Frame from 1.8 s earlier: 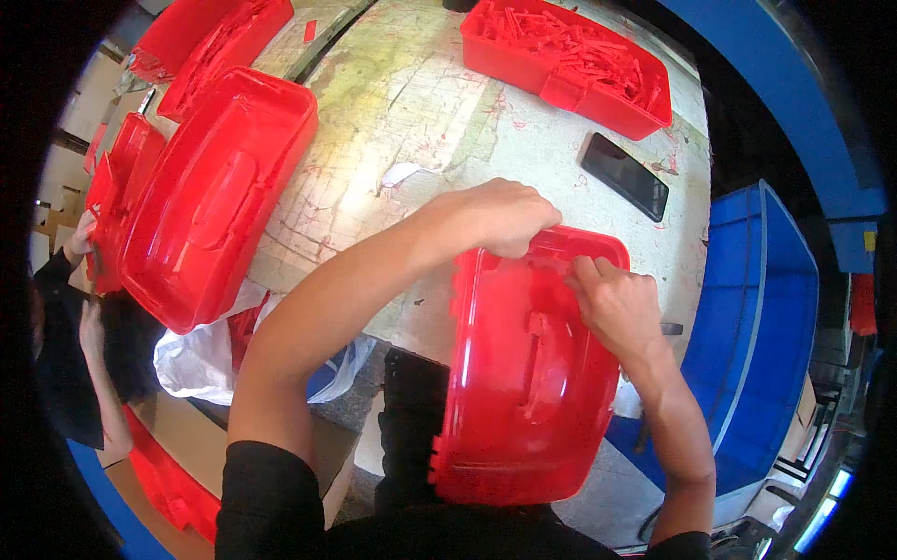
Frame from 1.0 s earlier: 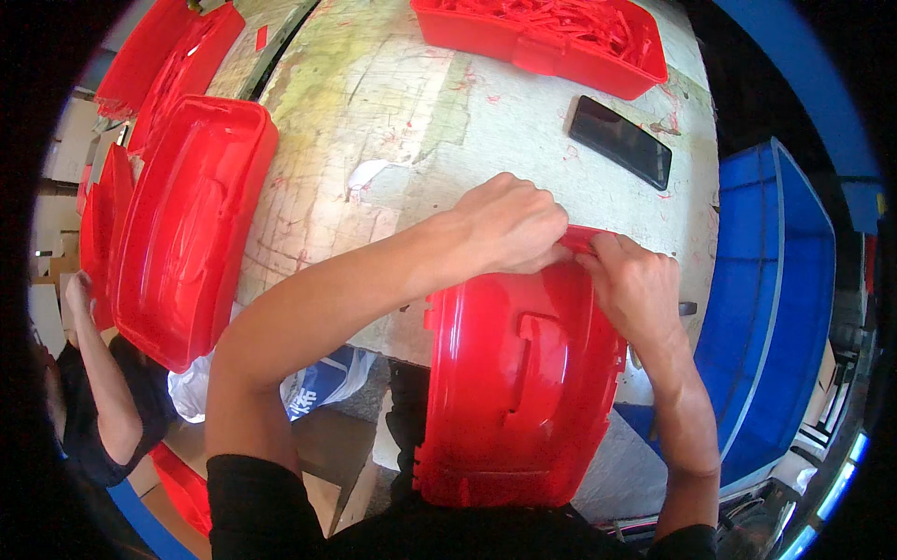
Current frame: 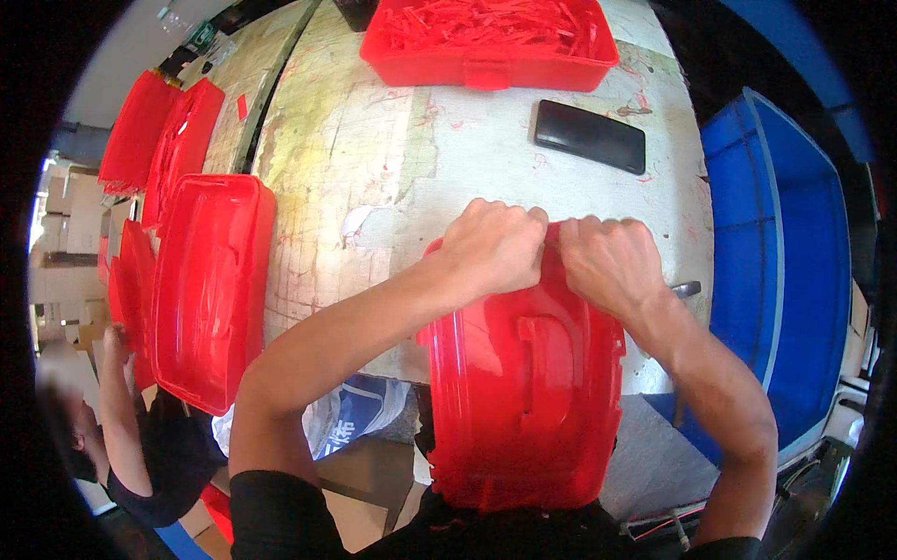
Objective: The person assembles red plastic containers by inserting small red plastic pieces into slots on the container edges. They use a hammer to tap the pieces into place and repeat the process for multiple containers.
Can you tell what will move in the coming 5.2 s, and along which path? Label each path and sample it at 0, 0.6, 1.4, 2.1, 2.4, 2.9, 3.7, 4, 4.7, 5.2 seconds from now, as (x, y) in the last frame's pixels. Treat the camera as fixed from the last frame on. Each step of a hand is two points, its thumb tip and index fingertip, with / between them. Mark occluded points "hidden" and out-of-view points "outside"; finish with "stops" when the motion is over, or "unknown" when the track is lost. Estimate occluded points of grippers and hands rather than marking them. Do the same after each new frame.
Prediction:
red plastic toolbox lid: (524, 371) (524, 371) (519, 360) (520, 358) (511, 354) (512, 353) (472, 362) (399, 415) (411, 267) (426, 266)
small red plastic pin: hidden hidden hidden hidden hidden hidden hidden (555, 365) (538, 372) (533, 398)
left hand: (534, 246)/(523, 230) (532, 236)/(527, 220) (530, 234)/(519, 220) (519, 228)/(516, 213) (524, 231)/(520, 217) (522, 227)/(521, 211) (333, 426)/(331, 387) (265, 478)/(183, 429) (405, 433)/(384, 415) (494, 400)/(504, 391)
right hand: (574, 244)/(584, 244) (565, 231)/(570, 230) (554, 239)/(576, 250) (564, 234)/(567, 236) (563, 236)/(565, 237) (563, 229)/(567, 232) (593, 279)/(612, 291) (561, 373)/(565, 373) (546, 384)/(532, 389) (542, 407)/(528, 418)

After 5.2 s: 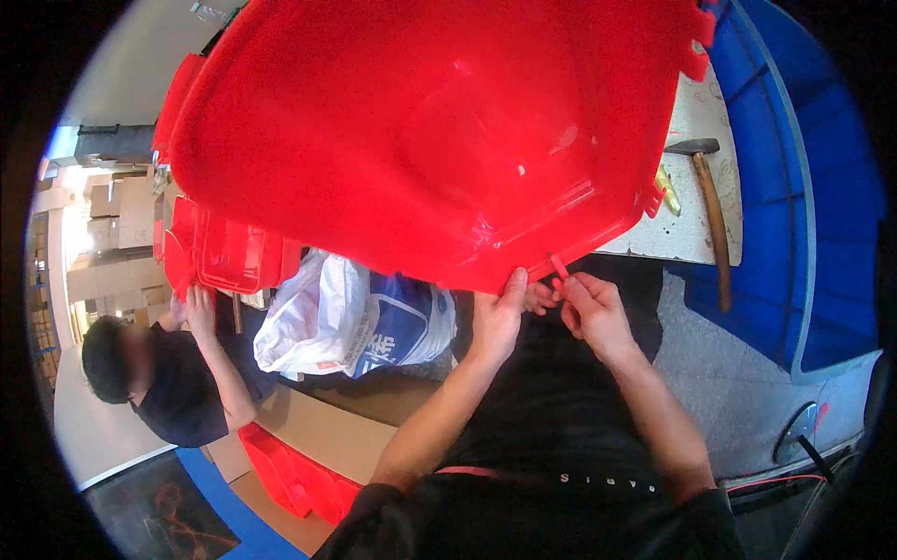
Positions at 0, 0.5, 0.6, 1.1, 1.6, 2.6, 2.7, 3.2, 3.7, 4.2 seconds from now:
red plastic toolbox lid: (442, 133) (452, 131) (453, 128) (454, 114) (493, 112) (550, 85) (551, 79) (552, 98) (552, 132) (450, 151)
wooden-handled hammer: (712, 214) (712, 214) (712, 214) (712, 214) (743, 308) (576, 267) (578, 267) (578, 267) (750, 201) (707, 171)
left hand: (518, 269)/(531, 266) (530, 265)/(549, 263) (541, 261)/(562, 266) (523, 256)/(530, 259) (533, 259)/(535, 262) (539, 254)/(539, 256) (538, 254)/(538, 254) (540, 258)/(533, 255) (505, 259)/(506, 246) (479, 284)/(525, 290)
right hand: (569, 276)/(556, 292) (552, 275)/(539, 284) (553, 275)/(542, 277) (728, 226)/(745, 205) (713, 312)/(716, 290) (591, 299)/(589, 271) (590, 299)/(590, 269) (585, 293)/(587, 271) (741, 218)/(749, 185) (672, 182)/(676, 148)

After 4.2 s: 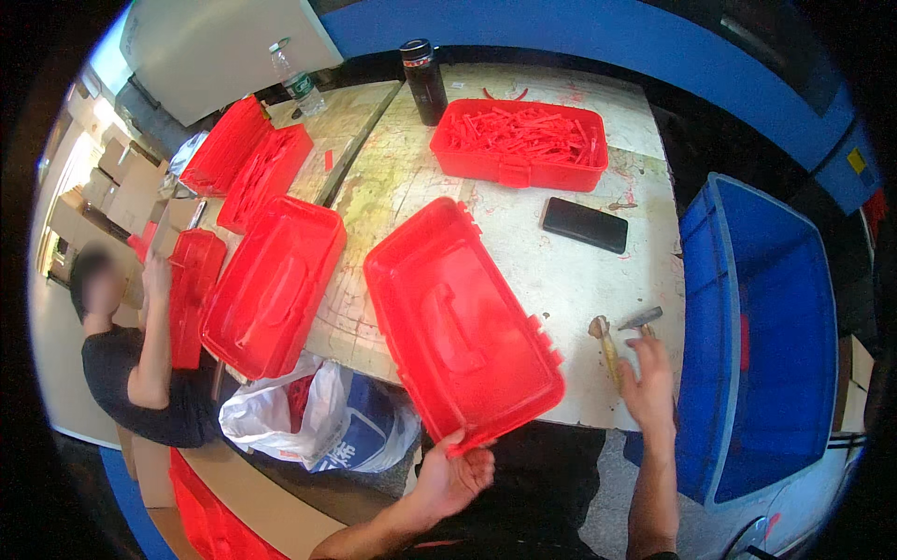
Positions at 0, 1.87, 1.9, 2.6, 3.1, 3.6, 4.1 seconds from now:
red plastic toolbox lid: (460, 325) (515, 274) (515, 274) (487, 323) (486, 374) (486, 376) (481, 382)
yellow utility knife: (610, 353) (610, 353) (610, 353) (614, 361) (581, 364) (584, 367) (592, 425)
left hand: (458, 431)/(493, 441) (540, 309)/(536, 302) (528, 309)/(528, 296) (580, 291)/(578, 274) (560, 304)/(550, 307) (559, 304)/(553, 307) (563, 306)/(563, 299)
right hand: (625, 368)/(634, 342) (599, 370)/(601, 351) (597, 370)/(600, 352) (609, 383)/(617, 366) (579, 362)/(572, 382) (581, 367)/(573, 388) (590, 441)/(594, 448)

